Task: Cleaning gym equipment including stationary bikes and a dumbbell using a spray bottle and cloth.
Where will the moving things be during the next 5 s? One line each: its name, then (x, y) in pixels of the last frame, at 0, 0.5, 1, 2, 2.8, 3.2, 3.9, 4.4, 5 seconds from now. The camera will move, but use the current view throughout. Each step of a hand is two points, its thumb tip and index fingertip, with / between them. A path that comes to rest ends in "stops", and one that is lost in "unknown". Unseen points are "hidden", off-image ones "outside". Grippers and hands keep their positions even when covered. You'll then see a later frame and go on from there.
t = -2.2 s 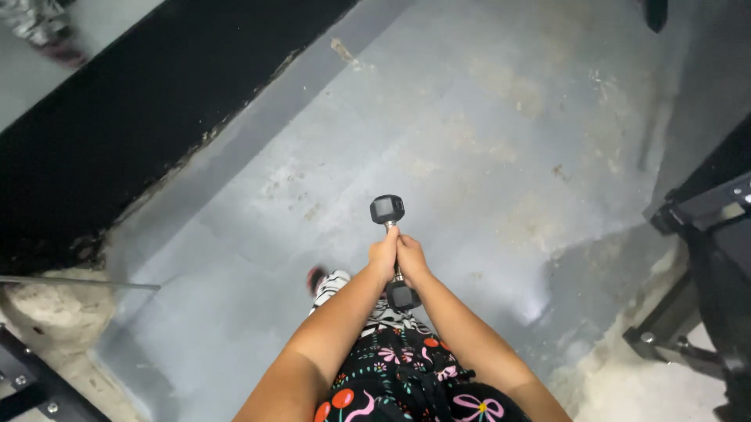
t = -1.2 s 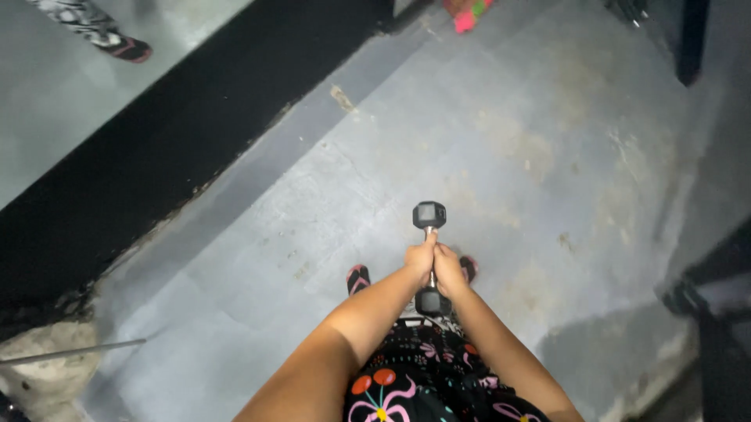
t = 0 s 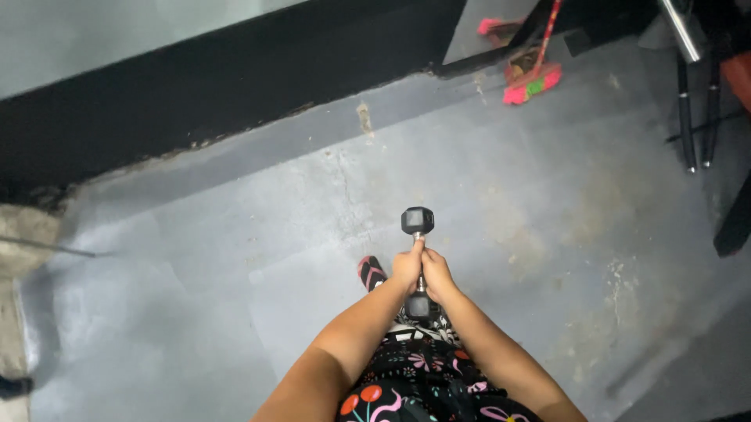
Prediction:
small black hex dumbbell with chrome handle: (419, 264) (461, 194) (535, 106) (414, 39) (399, 79) (397, 96) (368, 61) stops
left hand: (421, 239)/(426, 259) (430, 202)/(440, 218) (470, 166)/(481, 179) (423, 151)/(419, 156) (423, 159)/(428, 165) (409, 144)/(405, 154) (420, 149)/(408, 145) (419, 132)/(407, 128) (417, 89)/(392, 87)
right hand: (422, 250)/(411, 249) (432, 215)/(424, 215) (475, 181)/(465, 180) (423, 158)/(419, 157) (414, 147)/(414, 144) (405, 135)/(404, 122) (421, 151)/(418, 141) (420, 136)/(412, 133) (413, 96)/(390, 95)

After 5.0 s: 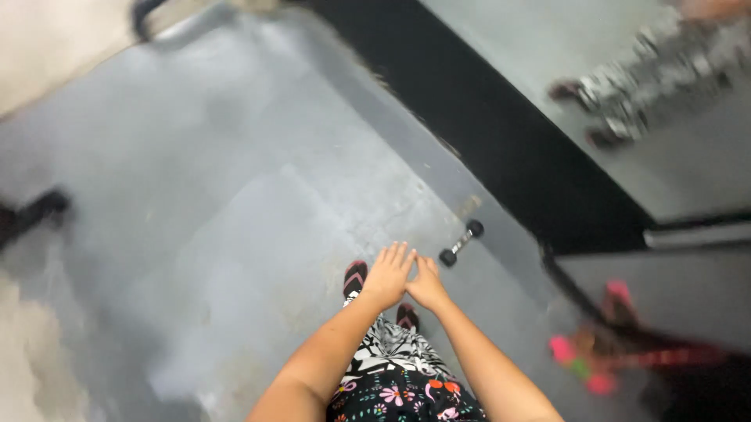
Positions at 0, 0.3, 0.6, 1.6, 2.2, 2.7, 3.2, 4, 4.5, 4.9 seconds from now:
left hand: (398, 283)/(410, 249) (386, 288)/(390, 247) (319, 287)/(312, 247) (123, 246)/(93, 210) (136, 131)/(111, 96) (105, 50)/(82, 9) (32, 29)/outside outside outside outside
right hand: (401, 278)/(416, 252) (387, 279)/(400, 248) (323, 272)/(331, 236) (141, 243)/(113, 207) (144, 132)/(129, 96) (121, 61)/(116, 24) (42, 35)/outside outside outside outside

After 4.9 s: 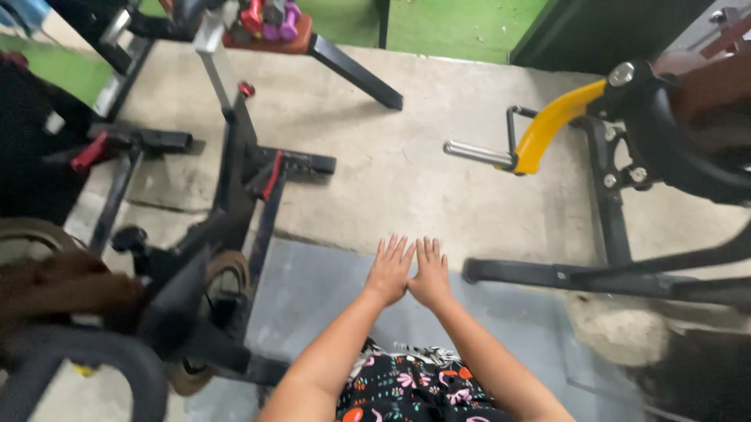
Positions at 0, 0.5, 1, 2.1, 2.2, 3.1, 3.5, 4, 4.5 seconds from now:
left hand: (406, 276)/(414, 242) (368, 210)/(365, 180) (390, 134)/(382, 109) (354, 31)/(350, 7) (346, 32)/(342, 7) outside outside outside outside
right hand: (407, 277)/(421, 240) (369, 210)/(369, 178) (390, 133)/(385, 107) (353, 35)/(355, 13) (345, 32)/(344, 11) outside outside outside outside/(253, 0)

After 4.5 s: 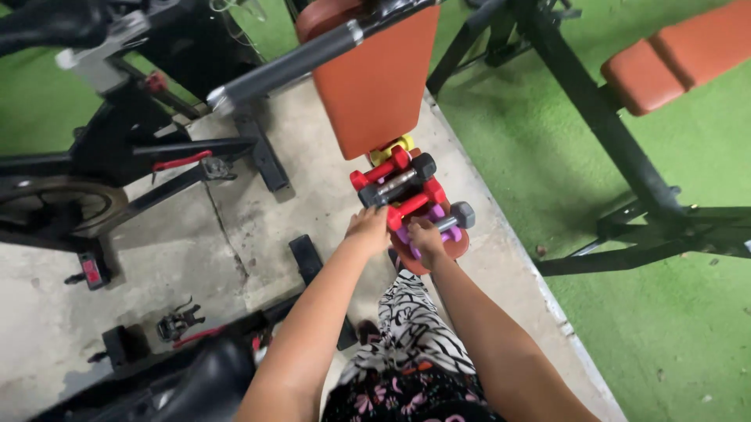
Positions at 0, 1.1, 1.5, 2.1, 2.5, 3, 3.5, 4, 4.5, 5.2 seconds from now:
larger black hex dumbbell with chrome handle: (397, 182) (402, 183) (386, 190) (353, 260) (325, 393) outside outside outside outside outside
left hand: (387, 235)/(386, 209) (372, 207)/(369, 187) (368, 199)/(363, 195) (346, 253)/(345, 249) (298, 410)/(292, 379) outside outside outside outside outside
right hand: (410, 224)/(407, 219) (400, 188)/(400, 187) (391, 187)/(382, 192) (359, 230)/(345, 244) (323, 332)/(304, 332) outside outside outside outside outside

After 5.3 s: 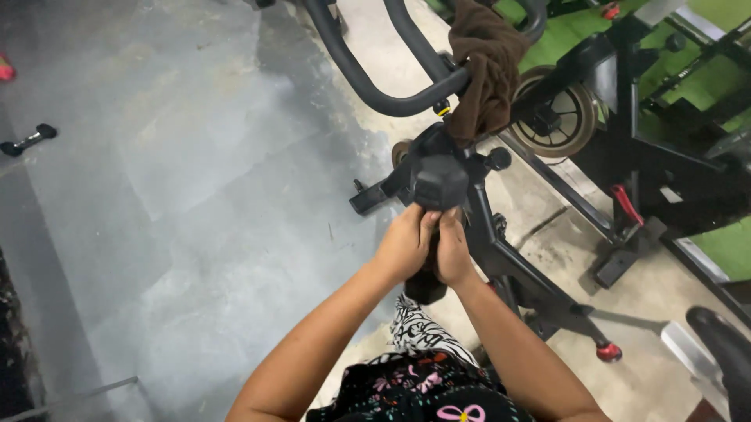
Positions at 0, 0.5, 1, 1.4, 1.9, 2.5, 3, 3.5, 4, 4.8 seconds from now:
larger black hex dumbbell with chrome handle: (432, 234) (447, 114) (420, 71) (410, 60) (416, 64) stops
left hand: (432, 213)/(433, 206) (458, 87)/(442, 73) (414, 73)/(407, 39) (398, 59)/(403, 33) (402, 62)/(401, 40) (401, 75)/(409, 45) (395, 91)/(404, 58) (395, 98)/(413, 48) (444, 147)/(474, 121) (576, 311)/(616, 291)
right hand: (451, 211)/(428, 213) (473, 86)/(438, 91) (422, 56)/(412, 57) (410, 47)/(412, 39) (409, 68)/(402, 69) (411, 95)/(424, 80) (410, 80)/(417, 67) (412, 80)/(420, 62) (455, 150)/(472, 132) (617, 339)/(623, 328)

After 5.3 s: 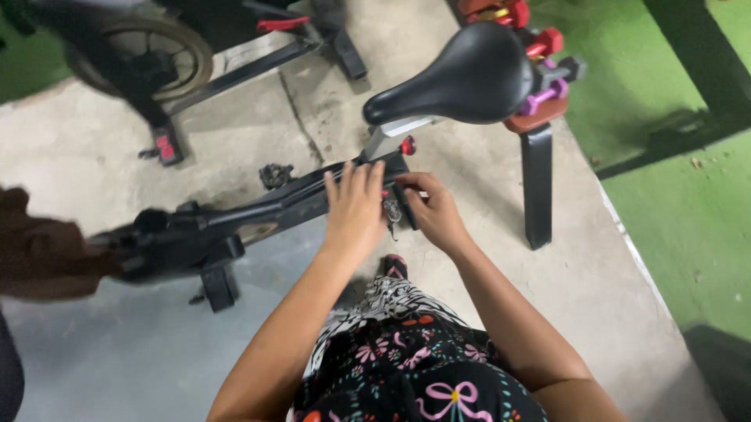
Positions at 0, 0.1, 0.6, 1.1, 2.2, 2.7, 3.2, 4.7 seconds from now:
glossy black ribbed spray bottle: outside outside outside outside outside outside outside (112, 356)
left hand: (384, 214)/(377, 162) (386, 218)/(379, 164) (353, 253)/(317, 205) (240, 318)/(168, 298) outside outside outside outside
right hand: (411, 190)/(402, 180) (406, 194)/(396, 183) (356, 224)/(344, 214) (253, 304)/(238, 297) outside outside outside outside

